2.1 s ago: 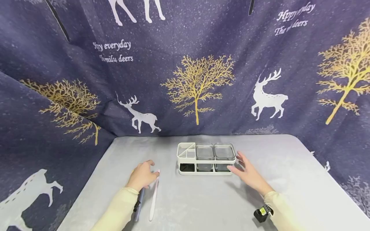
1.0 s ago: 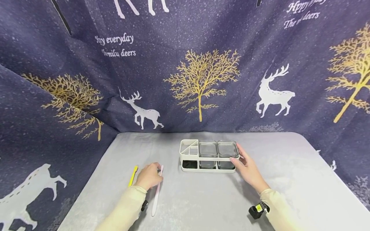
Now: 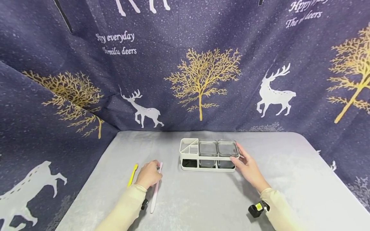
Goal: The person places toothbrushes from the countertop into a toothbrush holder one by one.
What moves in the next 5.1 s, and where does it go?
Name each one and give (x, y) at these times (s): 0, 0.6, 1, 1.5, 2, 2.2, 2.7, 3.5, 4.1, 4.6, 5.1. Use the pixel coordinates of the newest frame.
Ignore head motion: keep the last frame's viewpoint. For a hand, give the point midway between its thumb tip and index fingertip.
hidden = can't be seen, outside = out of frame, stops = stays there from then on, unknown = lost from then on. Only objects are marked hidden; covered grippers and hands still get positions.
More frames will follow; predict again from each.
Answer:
pink toothbrush: (156, 189) (158, 184) (159, 180) (162, 171) (165, 163) (166, 161) (170, 154) (175, 142) (178, 136) (182, 135) (186, 138)
left hand: (158, 171) (159, 168) (160, 163) (161, 155) (161, 147) (161, 145) (162, 139) (164, 131) (167, 127) (173, 128) (179, 130)

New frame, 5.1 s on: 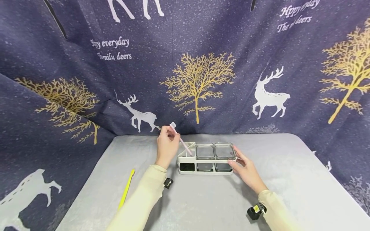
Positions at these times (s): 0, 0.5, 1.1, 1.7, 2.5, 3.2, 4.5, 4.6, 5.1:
pink toothbrush: (182, 141) (185, 144) (187, 148) stops
left hand: (175, 133) (180, 137) (182, 141) (183, 143) (183, 145) (183, 145) (171, 140) (168, 141) (154, 145)

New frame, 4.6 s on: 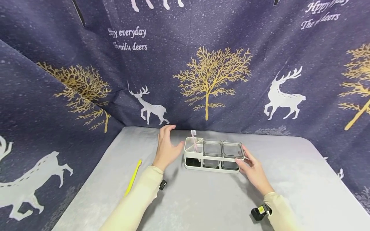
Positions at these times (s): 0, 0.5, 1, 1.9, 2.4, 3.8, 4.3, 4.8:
light blue toothbrush: (151, 178) (151, 178) (151, 178) (151, 178) (142, 183) (144, 180) (145, 175) (147, 171)
left hand: (178, 135) (163, 138) (154, 147) (150, 166) (148, 171) (149, 169) (150, 162) (151, 156)

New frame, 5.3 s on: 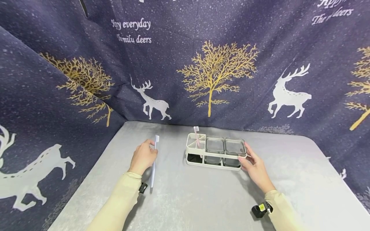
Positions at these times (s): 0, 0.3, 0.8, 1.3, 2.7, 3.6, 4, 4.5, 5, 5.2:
light blue toothbrush: (154, 164) (156, 160) (160, 156) (163, 153) (170, 146) (175, 142) (178, 138) (182, 134) (184, 130) (185, 130)
left hand: (154, 147) (156, 144) (157, 142) (159, 139) (164, 135) (169, 130) (170, 128) (174, 124) (177, 122) (177, 122)

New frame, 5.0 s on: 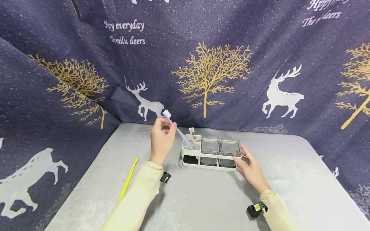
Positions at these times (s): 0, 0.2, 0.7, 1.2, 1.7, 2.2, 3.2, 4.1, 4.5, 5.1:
light blue toothbrush: (179, 132) (180, 132) (183, 131) (186, 132) (189, 133) (190, 135) (192, 140) (193, 144) stops
left hand: (172, 124) (172, 123) (176, 124) (180, 124) (184, 126) (186, 129) (189, 134) (191, 138) stops

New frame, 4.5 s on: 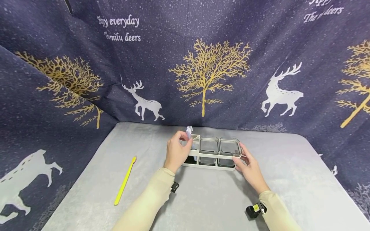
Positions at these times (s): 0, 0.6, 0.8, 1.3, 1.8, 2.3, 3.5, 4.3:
left hand: (189, 139) (190, 140) (189, 140) (190, 141) (190, 141) (187, 138) (146, 144) (132, 158)

